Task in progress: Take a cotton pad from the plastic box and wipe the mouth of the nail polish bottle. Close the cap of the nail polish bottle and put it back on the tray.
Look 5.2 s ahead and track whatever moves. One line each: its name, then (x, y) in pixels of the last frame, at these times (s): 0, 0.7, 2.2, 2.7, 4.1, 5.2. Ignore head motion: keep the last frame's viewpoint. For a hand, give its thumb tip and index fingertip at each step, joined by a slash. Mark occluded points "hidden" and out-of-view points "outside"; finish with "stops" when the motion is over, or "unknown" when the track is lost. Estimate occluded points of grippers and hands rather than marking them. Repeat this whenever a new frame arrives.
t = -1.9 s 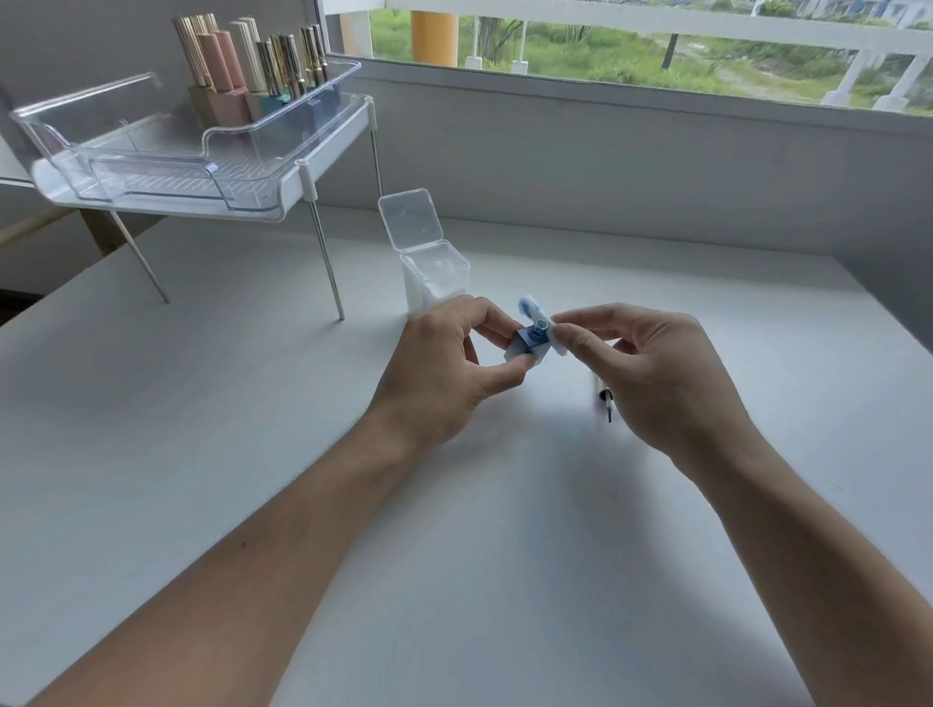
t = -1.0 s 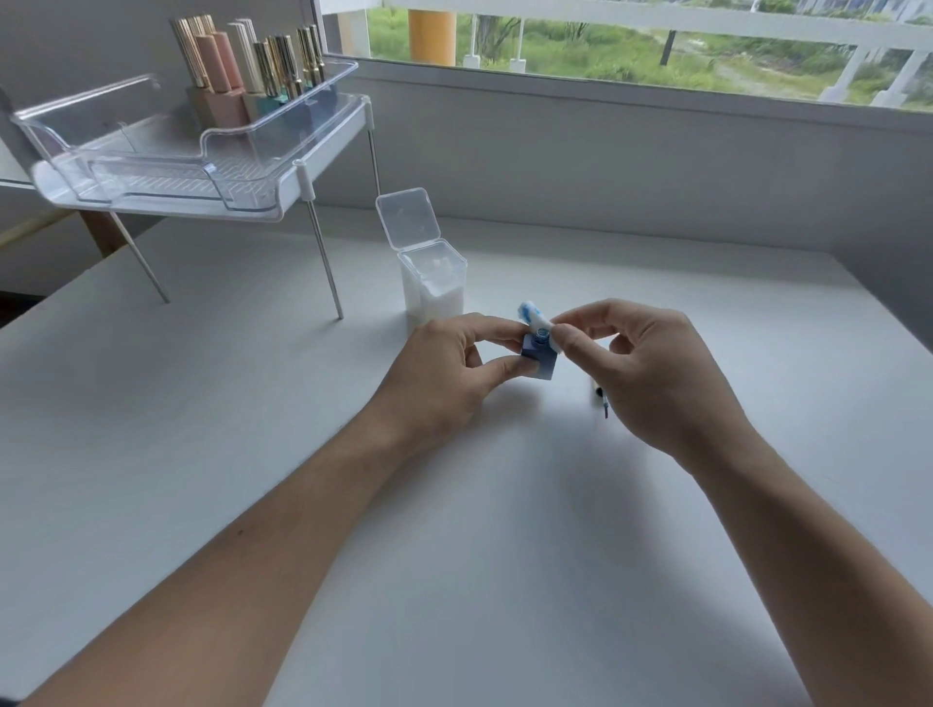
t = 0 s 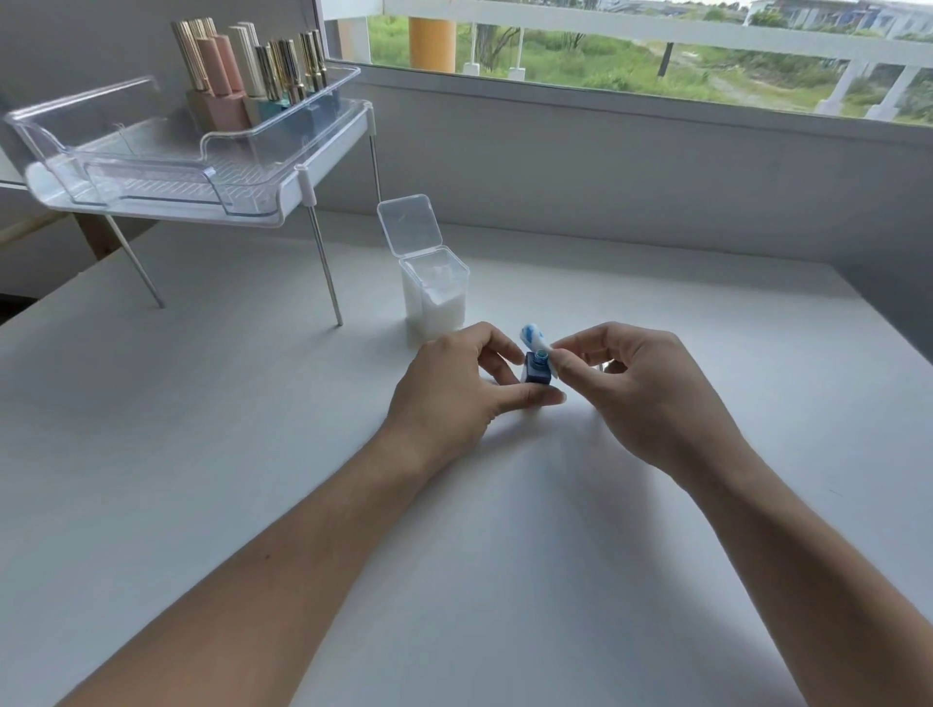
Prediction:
gold nail polish cap with brush: (612, 389) (612, 389) (612, 389) (612, 389) (612, 389) (630, 378)
blue-stained white cotton pad: (539, 346) (536, 342) (559, 338) (547, 341) (664, 371) (679, 365)
left hand: (563, 392)/(519, 362) (552, 389)/(509, 372) (549, 391)/(521, 372) (543, 389)/(528, 371) (553, 371)/(538, 358) (554, 366)/(536, 358)
right hand: (562, 347)/(557, 359) (563, 348)/(563, 361) (560, 350)/(559, 362) (565, 343)/(561, 359) (672, 373)/(674, 386) (606, 373)/(641, 410)

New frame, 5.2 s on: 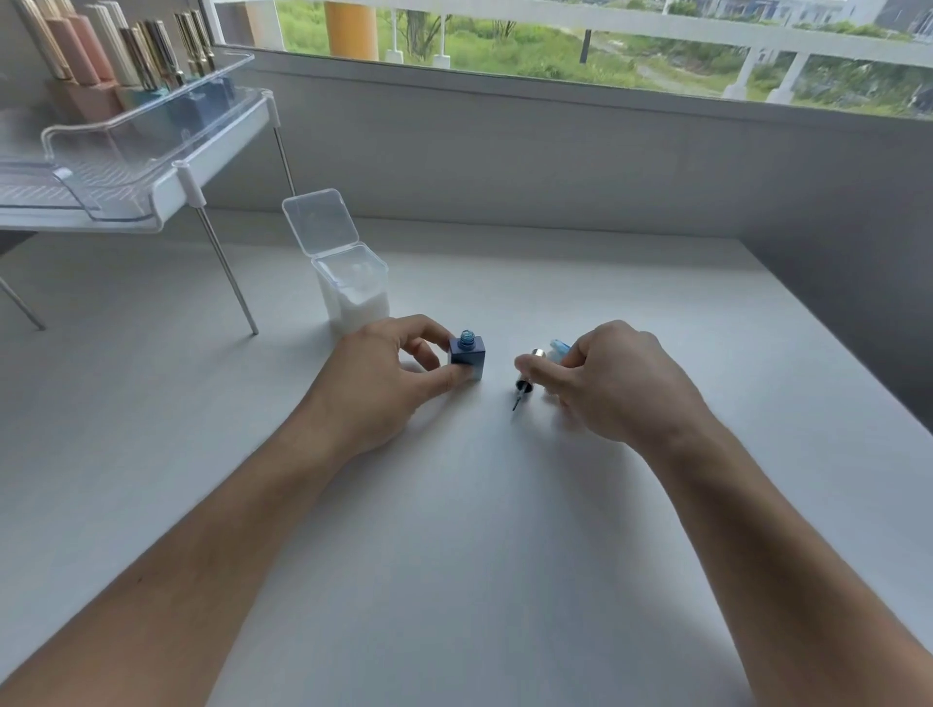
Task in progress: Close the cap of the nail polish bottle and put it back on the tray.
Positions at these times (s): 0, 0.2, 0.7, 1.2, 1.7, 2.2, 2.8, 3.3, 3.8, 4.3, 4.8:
blue nail polish bottle: (466, 357) (467, 358) (467, 358) (472, 343) (480, 352) (482, 351) (481, 348) (487, 355) (484, 364) (492, 368) (484, 355)
gold nail polish cap with brush: (531, 370) (531, 369) (530, 363) (561, 278) (549, 270) (539, 279) (512, 304) (522, 316) (520, 320) (533, 321) (523, 320)
left hand: (479, 360)/(461, 352) (479, 359)/(461, 353) (475, 362)/(458, 353) (472, 358)/(466, 347) (483, 362)/(474, 349) (484, 361)/(477, 349) (479, 360)/(477, 344) (471, 364)/(477, 340) (452, 357)/(476, 347) (473, 373)/(480, 354) (466, 364)/(471, 340)
right hand: (532, 362)/(569, 394) (528, 359)/(554, 394) (533, 360)/(554, 398) (564, 277)/(556, 314) (556, 280)/(537, 294) (544, 290)/(531, 305) (517, 319)/(511, 333) (526, 333)/(515, 333) (525, 340)/(508, 332) (510, 337)/(534, 348) (515, 341)/(526, 331)

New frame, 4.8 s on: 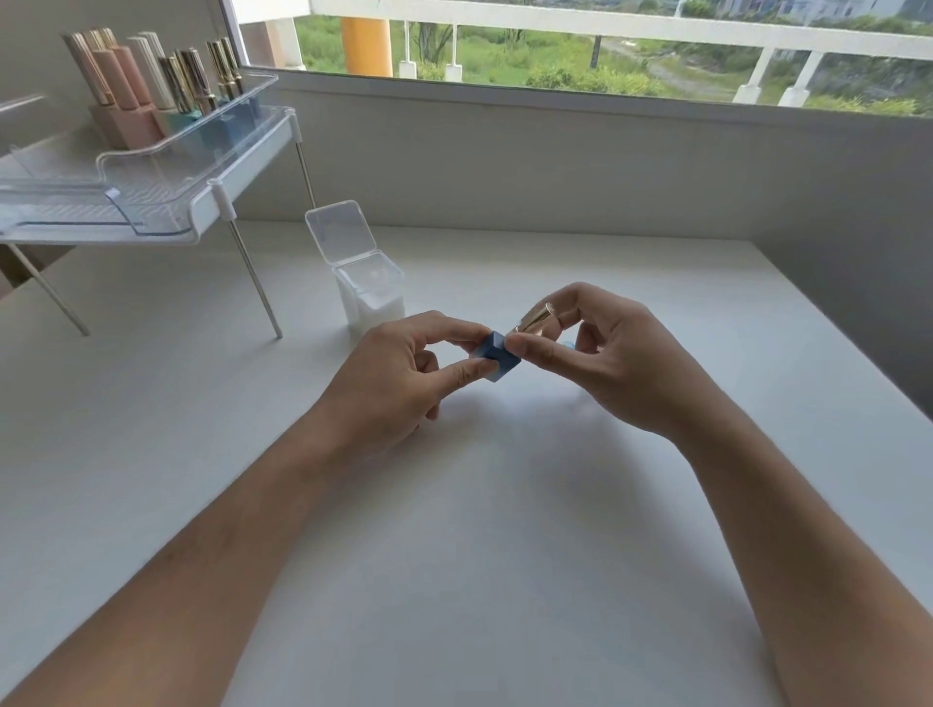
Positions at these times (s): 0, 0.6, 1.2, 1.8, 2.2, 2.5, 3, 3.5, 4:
blue nail polish bottle: (496, 356) (489, 354) (492, 356) (491, 349) (480, 334) (473, 338) (411, 312) (139, 80) (170, 141)
gold nail polish cap with brush: (532, 322) (525, 328) (523, 337) (522, 315) (500, 292) (496, 296) (440, 264) outside (181, 51)
left hand: (479, 365)/(483, 342) (475, 362)/(479, 335) (477, 365)/(482, 339) (473, 356)/(480, 332) (459, 345)/(463, 318) (452, 349)/(456, 318) (210, 263)/(220, 225) (56, 239)/outside (65, 252)/(7, 138)
right hand: (525, 342)/(536, 332) (543, 337)/(535, 318) (524, 327)/(541, 336) (530, 319)/(529, 323) (504, 343)/(503, 319) (497, 347)/(494, 331) (437, 320)/(434, 304) (154, 66)/(172, 59) (168, 137)/(195, 130)

